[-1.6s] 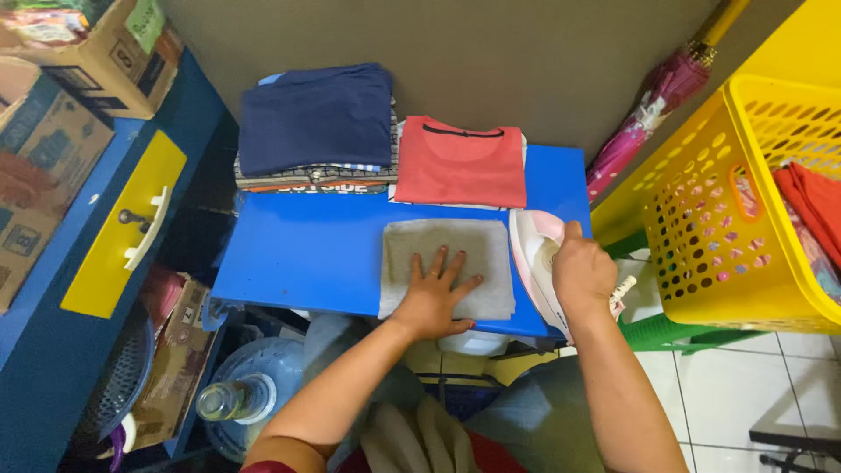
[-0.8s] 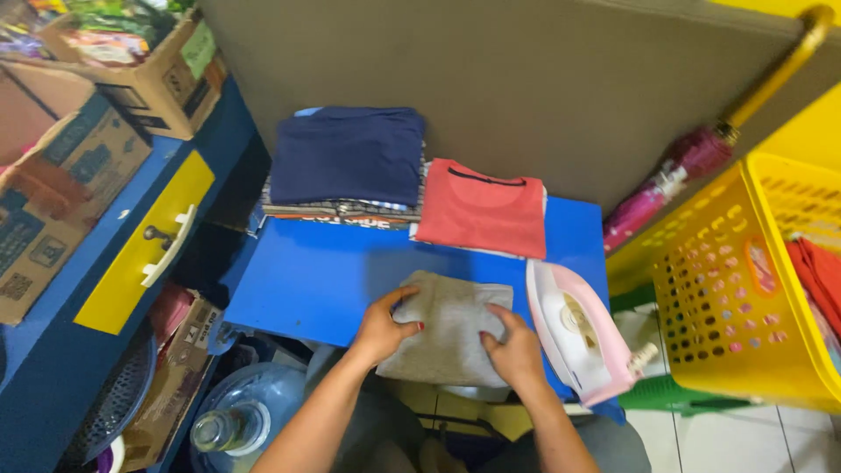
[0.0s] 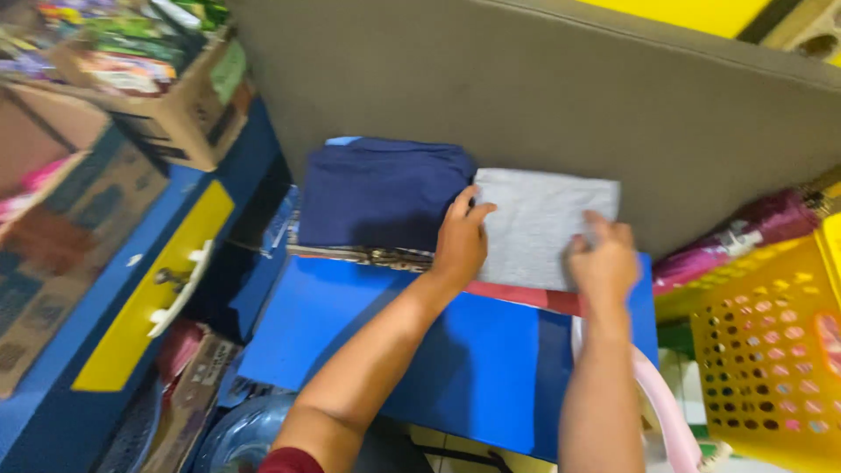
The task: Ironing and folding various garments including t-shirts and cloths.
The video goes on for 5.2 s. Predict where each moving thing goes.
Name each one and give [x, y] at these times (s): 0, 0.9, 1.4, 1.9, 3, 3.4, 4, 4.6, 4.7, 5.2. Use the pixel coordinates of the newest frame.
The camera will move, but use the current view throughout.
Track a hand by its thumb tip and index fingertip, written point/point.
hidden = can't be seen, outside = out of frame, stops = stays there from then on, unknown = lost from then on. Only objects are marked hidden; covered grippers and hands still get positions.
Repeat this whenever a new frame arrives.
folded grey cloth: [541, 230] [527, 238] [528, 243] [542, 251] [540, 273] stops
folded navy garment: [381, 194] [381, 194] [381, 194] [381, 194] [384, 195] [401, 221] [520, 371] [510, 396] stops
left hand: [481, 224]/[492, 209] [520, 294]/[517, 250] [495, 278]/[499, 264] [525, 281]/[515, 266] [403, 233]/[405, 224] [369, 223]/[402, 239] [451, 362]/[433, 311] [482, 329]/[449, 293] [485, 328]/[450, 292] [515, 373]/[508, 328]
right hand: [581, 241]/[587, 217] [541, 287]/[539, 255] [556, 288]/[553, 270] [559, 289]/[555, 279] [444, 233]/[458, 211] [482, 246]/[485, 229] [592, 417]/[594, 397] [520, 342]/[544, 318] [529, 342]/[554, 318] [513, 373]/[520, 341]

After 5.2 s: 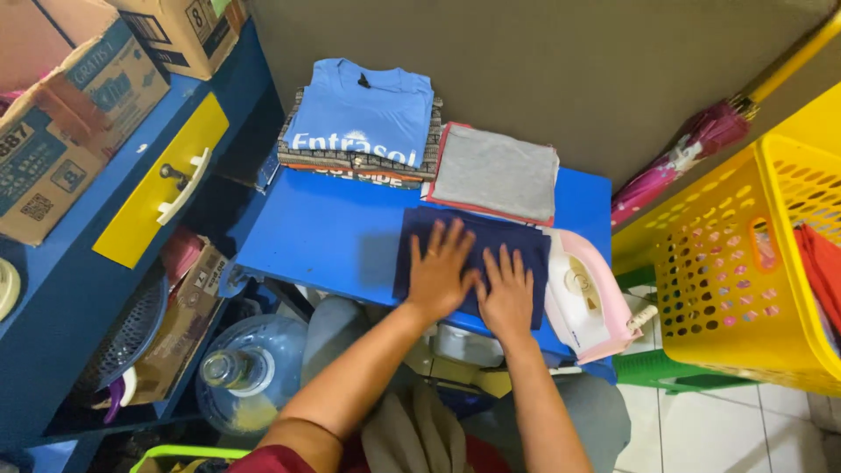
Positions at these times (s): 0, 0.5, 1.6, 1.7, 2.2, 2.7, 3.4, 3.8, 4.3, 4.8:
pink and white iron: [585, 293] [576, 291] [498, 272] [511, 277] [515, 280] [446, 240] [487, 286] [547, 281] [566, 288] [582, 282]
left hand: [477, 271]/[472, 234] [487, 296]/[475, 256] [453, 267]/[442, 238] [453, 267]/[442, 239] [447, 272]/[446, 251] [415, 286]/[415, 282] [447, 268]/[444, 247] [483, 284]/[475, 252] [483, 288]/[476, 252] [512, 319]/[526, 283]
right hand: [478, 279]/[485, 251] [578, 274]/[597, 239] [518, 248]/[521, 235] [540, 258]/[540, 245] [530, 269]/[531, 242] [457, 219]/[457, 204] [509, 265]/[507, 258] [582, 262]/[577, 255] [600, 270]/[601, 262] [618, 256]/[625, 239]

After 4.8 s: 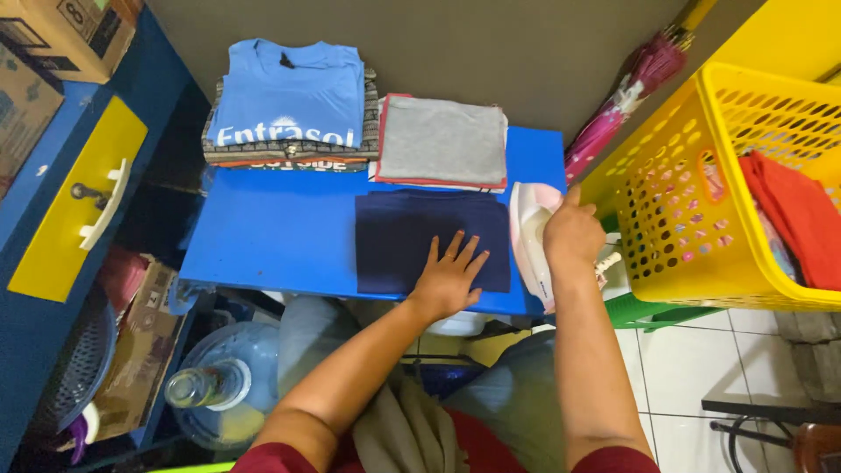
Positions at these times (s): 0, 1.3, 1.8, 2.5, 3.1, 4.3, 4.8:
pink and white iron: [539, 243] [546, 247] [541, 243] [516, 243] [469, 252] [502, 247] [443, 241]
left hand: [477, 291]/[486, 253] [416, 222]/[411, 191] [459, 262]/[446, 231] [428, 244]/[419, 218] [422, 241]/[413, 213] [423, 241]/[414, 210] [390, 231]/[360, 199]
right hand: [570, 211]/[575, 192] [410, 277]/[411, 248] [533, 223]/[542, 190] [536, 224]/[550, 201] [482, 235]/[492, 213] [521, 228]/[529, 214] [455, 224]/[456, 206]

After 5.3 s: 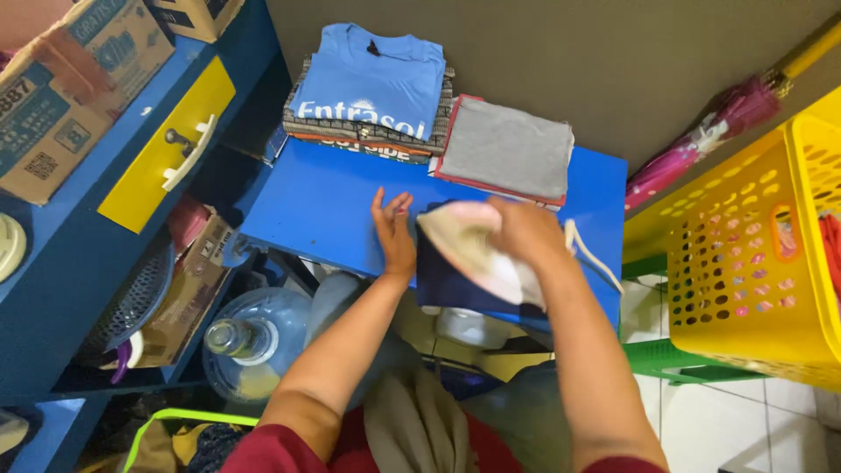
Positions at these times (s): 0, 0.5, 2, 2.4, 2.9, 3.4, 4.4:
pink and white iron: [478, 250] [467, 246] [499, 236] [535, 275] [527, 283] [475, 251] [565, 269]
left hand: [400, 213]/[381, 191] [396, 230]/[391, 208] [469, 248]/[459, 210] [468, 290]/[470, 261] [462, 313]/[472, 262] [427, 301]/[434, 279] [462, 313]/[479, 256]
right hand: [492, 234]/[493, 213] [482, 229]/[486, 212] [525, 218]/[520, 206] [561, 270]/[567, 261] [541, 279]/[550, 256] [496, 239]/[494, 223] [592, 259]/[600, 250]

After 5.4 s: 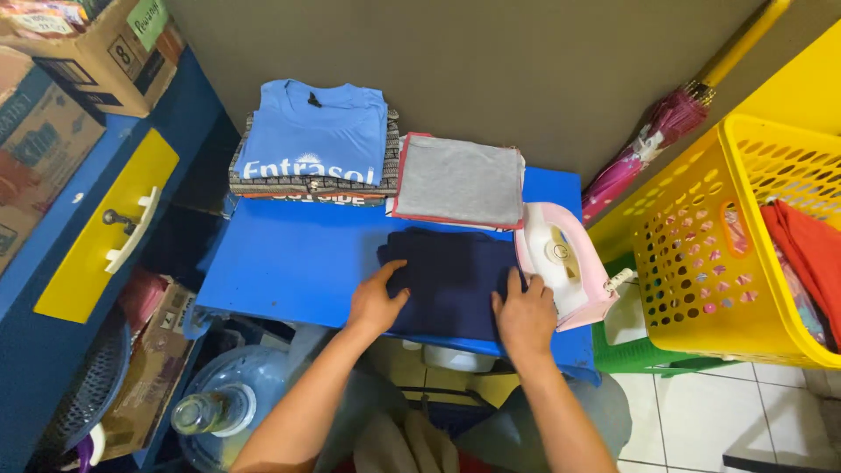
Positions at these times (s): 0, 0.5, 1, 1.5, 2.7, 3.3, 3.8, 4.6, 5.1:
pink and white iron: [562, 263] [562, 263] [562, 263] [562, 263] [562, 263] [562, 263] [562, 263] [566, 316] [444, 262]
folded navy garment: [451, 281] [436, 248] [460, 159] [463, 174] stops
light blue Entrasol t-shirt: [314, 134] [314, 134] [314, 134] [314, 134] [416, 271] [452, 298] [445, 279] stops
left hand: [410, 291]/[407, 261] [396, 259]/[407, 246] [467, 197]/[469, 162] [431, 220]/[432, 198] [373, 238]/[401, 235] [429, 272]/[420, 247] [457, 295]/[451, 264] [434, 287]/[427, 258] [403, 293]/[401, 275]
right hand: [497, 295]/[514, 270] [488, 278]/[479, 256] [481, 186]/[489, 165] [457, 197]/[460, 175] [502, 313]/[502, 308] [521, 327]/[524, 312] [458, 300]/[459, 268] [586, 322]/[614, 302] [463, 253]/[470, 238]

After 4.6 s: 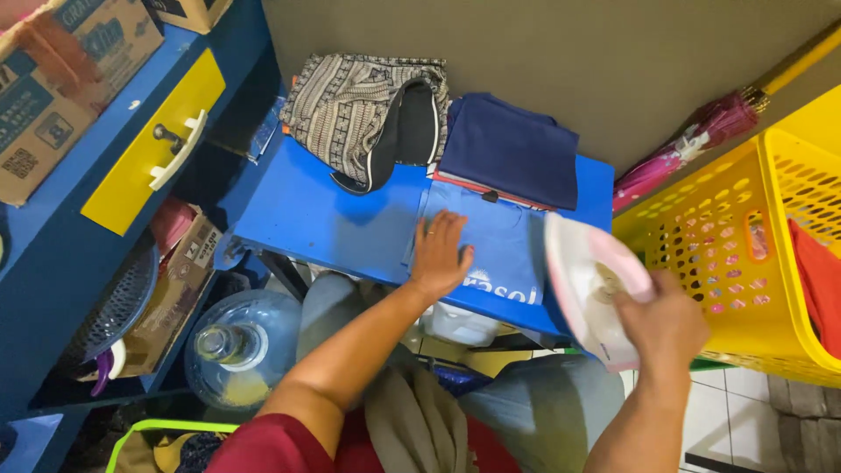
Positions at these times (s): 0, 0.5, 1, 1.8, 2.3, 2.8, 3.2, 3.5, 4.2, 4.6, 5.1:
pink and white iron: [598, 289] [485, 223] [461, 235] [456, 264] [486, 215] [523, 244] [545, 257] [494, 272] [567, 281] [585, 262] [616, 267]
light blue Entrasol t-shirt: [484, 244] [484, 244] [484, 244] [484, 244] [484, 244] [484, 244] [484, 244] [484, 244] [484, 244] [484, 244] [553, 232]
left hand: [469, 247]/[466, 219] [435, 251]/[436, 233] [414, 246]/[418, 232] [425, 246]/[409, 218] [446, 251]/[443, 227] [447, 250]/[446, 243] [444, 250]/[445, 244] [423, 237]/[421, 217] [480, 309]/[499, 258] [497, 281]/[517, 265] [543, 253]/[561, 232]
right hand: [620, 295]/[647, 281] [505, 218]/[514, 204] [487, 234]/[492, 224] [478, 264]/[478, 262] [516, 199]/[511, 200] [556, 241]/[559, 237] [569, 260]/[580, 251] [520, 277]/[523, 266] [599, 284]/[601, 282] [600, 263]/[625, 246] [495, 291]/[561, 240]

